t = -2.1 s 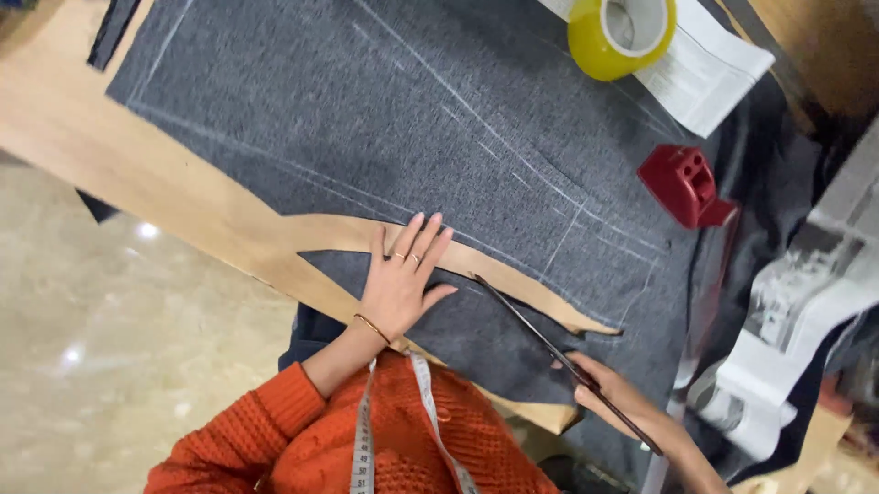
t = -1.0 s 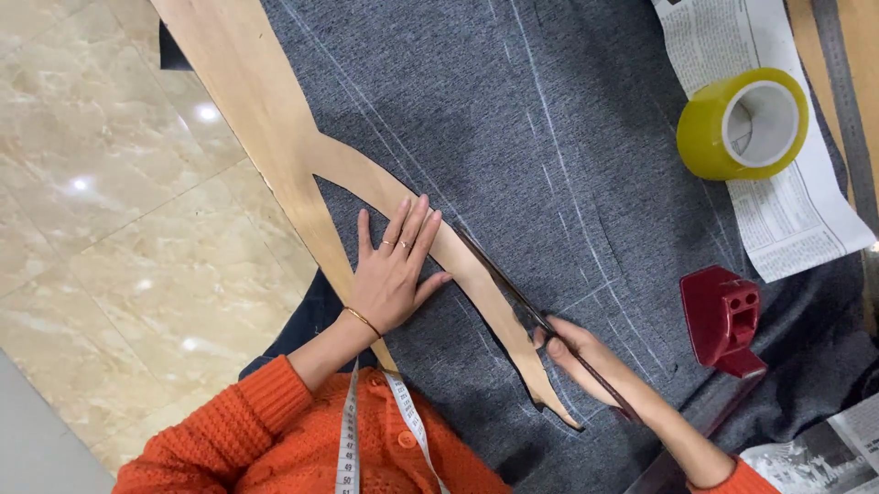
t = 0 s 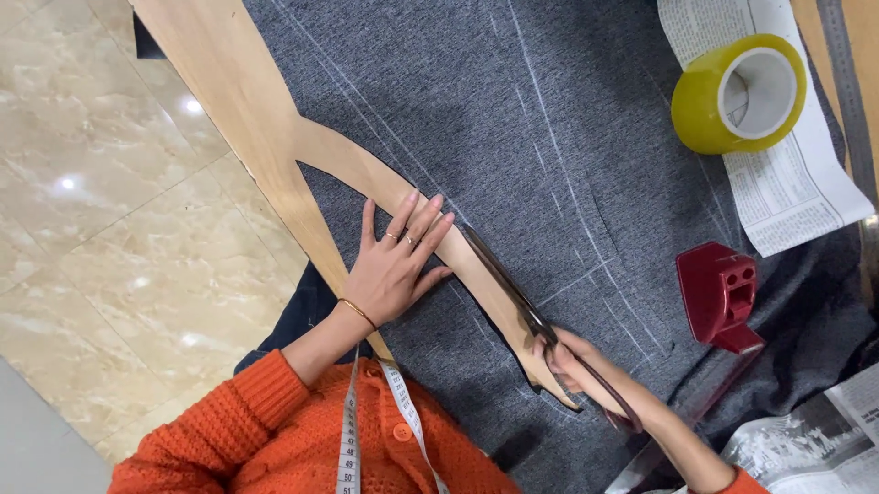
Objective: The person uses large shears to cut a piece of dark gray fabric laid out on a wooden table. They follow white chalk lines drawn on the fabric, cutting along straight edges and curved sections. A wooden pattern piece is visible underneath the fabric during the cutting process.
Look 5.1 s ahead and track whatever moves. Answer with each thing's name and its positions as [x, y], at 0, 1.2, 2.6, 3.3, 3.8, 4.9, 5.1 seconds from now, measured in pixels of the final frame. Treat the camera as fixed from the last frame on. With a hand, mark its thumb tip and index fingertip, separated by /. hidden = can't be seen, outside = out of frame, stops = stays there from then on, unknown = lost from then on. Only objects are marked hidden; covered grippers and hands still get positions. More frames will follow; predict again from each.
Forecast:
large dark tailor's shears: [543, 328] [541, 333] [556, 363] [543, 326] [546, 325] [555, 351] [556, 354]
left hand: [455, 270]/[453, 214] [459, 274]/[459, 220] [460, 279]/[466, 224] [459, 272]/[458, 222] [459, 269]/[453, 220] [457, 231]/[439, 224] [465, 236]/[443, 229]
right hand: [555, 352]/[532, 362] [555, 356]/[526, 363] [586, 381]/[550, 397] [561, 348]/[538, 359] [549, 348]/[556, 364] [573, 366]/[547, 384] [576, 368]/[545, 386]

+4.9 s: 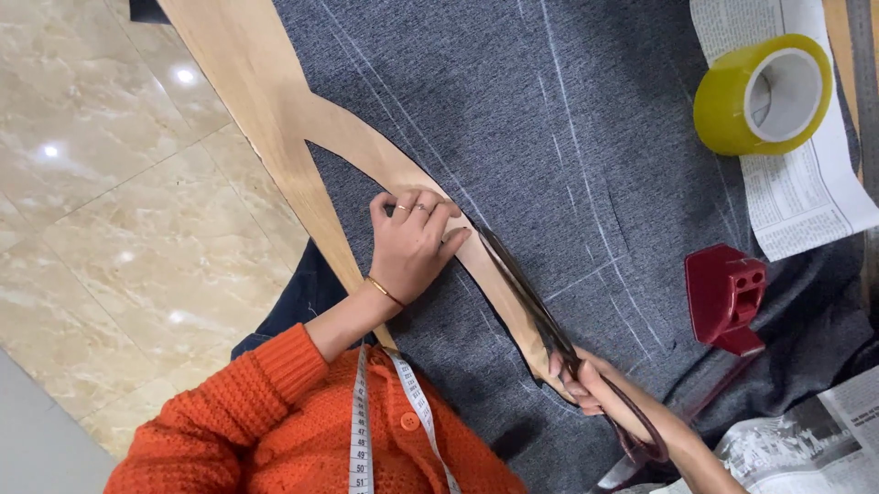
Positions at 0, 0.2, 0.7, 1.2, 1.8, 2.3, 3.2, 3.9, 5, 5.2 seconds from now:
large dark tailor's shears: [562, 347] [563, 350] [545, 315] [540, 304] [539, 304] [521, 280] [502, 248] [481, 224] [472, 207] [472, 207]
thin gray fabric strip: hidden hidden hidden hidden hidden [438, 231] [451, 212] [409, 161] stops
left hand: [469, 221]/[452, 214] [477, 227]/[455, 219] [457, 217]/[457, 206] [467, 220]/[451, 216] [458, 213]/[454, 218] [461, 220]/[453, 225] [456, 230]/[450, 226] [432, 214]/[418, 176] [279, 98]/[326, 85] [275, 103]/[321, 95]
right hand: [581, 363]/[551, 379] [583, 366]/[548, 381] [559, 332]/[532, 345] [553, 331]/[538, 340] [543, 327]/[551, 345] [533, 287]/[517, 307] [510, 251]/[513, 282] [484, 228]/[491, 264] [481, 221]/[470, 251] [487, 212]/[464, 250]

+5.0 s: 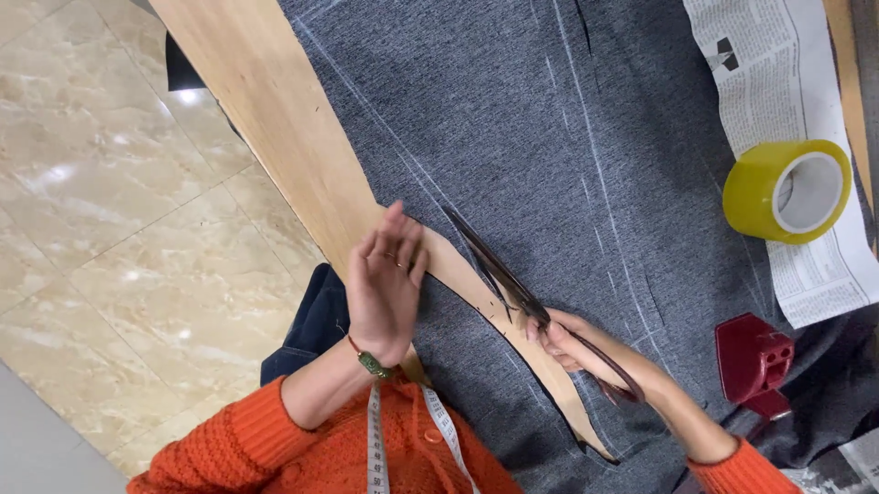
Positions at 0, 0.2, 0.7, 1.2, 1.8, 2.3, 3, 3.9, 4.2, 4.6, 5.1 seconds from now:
large dark tailor's shears: [533, 309] [535, 313] [538, 309] [514, 291] [510, 288] [489, 263] [460, 232] [429, 195] [412, 175] [405, 165] [385, 141]
left hand: [369, 236]/[399, 206] [365, 239]/[394, 214] [407, 239]/[434, 216] [406, 231]/[435, 214] [394, 223]/[418, 201] [373, 209]/[404, 191] [361, 206]/[404, 194] [358, 204]/[404, 195] [357, 204]/[404, 197] [355, 203]/[404, 197] [353, 209]/[367, 213]
right hand: [546, 329]/[529, 346] [555, 326]/[525, 347] [561, 328]/[529, 346] [517, 306]/[503, 298] [522, 305]/[512, 314] [495, 275]/[488, 272] [460, 245]/[465, 263] [425, 206]/[428, 229] [388, 171]/[404, 210] [393, 166]/[404, 211] [375, 151]/[402, 189]

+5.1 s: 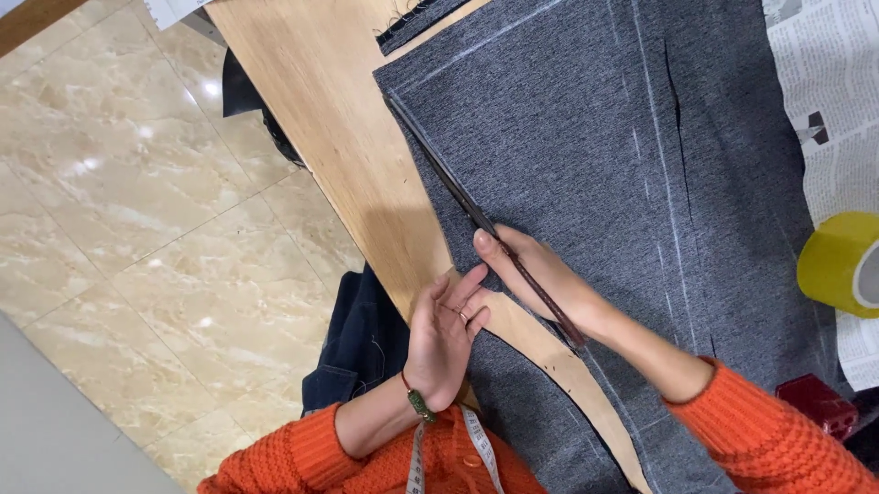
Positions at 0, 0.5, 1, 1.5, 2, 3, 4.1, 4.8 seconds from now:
large dark tailor's shears: [482, 222] [479, 220] [476, 244] [565, 447] outside outside outside outside
thin gray fabric strip: [474, 261] [474, 261] [443, 248] [534, 394] [610, 461] stops
left hand: [440, 279]/[454, 283] [440, 280]/[452, 282] [425, 285]/[470, 276] [574, 467]/[554, 483] [614, 463]/[630, 446] [613, 442]/[631, 431] stops
right hand: [476, 235]/[495, 266] [471, 232]/[495, 264] [469, 265]/[466, 281] outside/[558, 477] outside outside outside outside

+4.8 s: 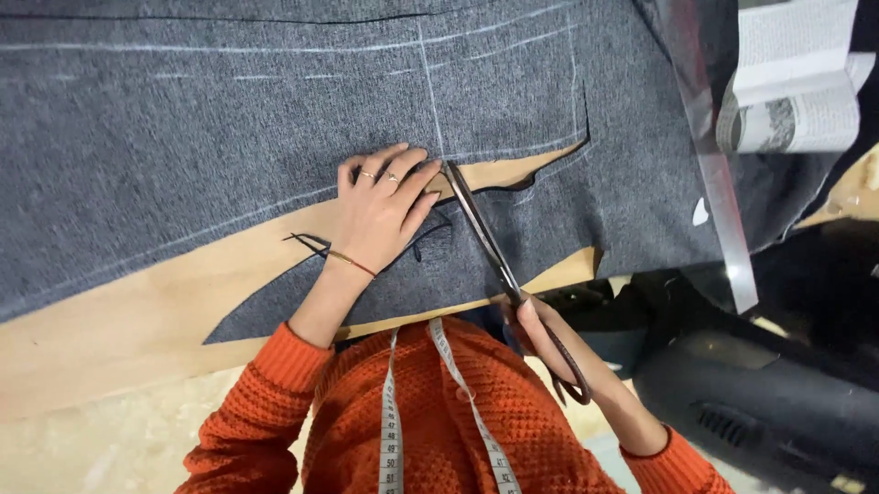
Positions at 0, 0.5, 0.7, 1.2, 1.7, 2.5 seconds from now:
large dark tailor's shears: [511, 287] [449, 297] [440, 295] [430, 296] [542, 252] [619, 116]
left hand: [435, 192]/[438, 165] [421, 185]/[433, 163] [422, 184]/[435, 162] [420, 185]/[437, 163] [407, 188]/[419, 161] outside
right hand: [520, 297]/[503, 326] [464, 311]/[427, 334] [447, 310]/[414, 335] [439, 307]/[407, 344] [525, 275]/[526, 281] [595, 166]/[637, 127]

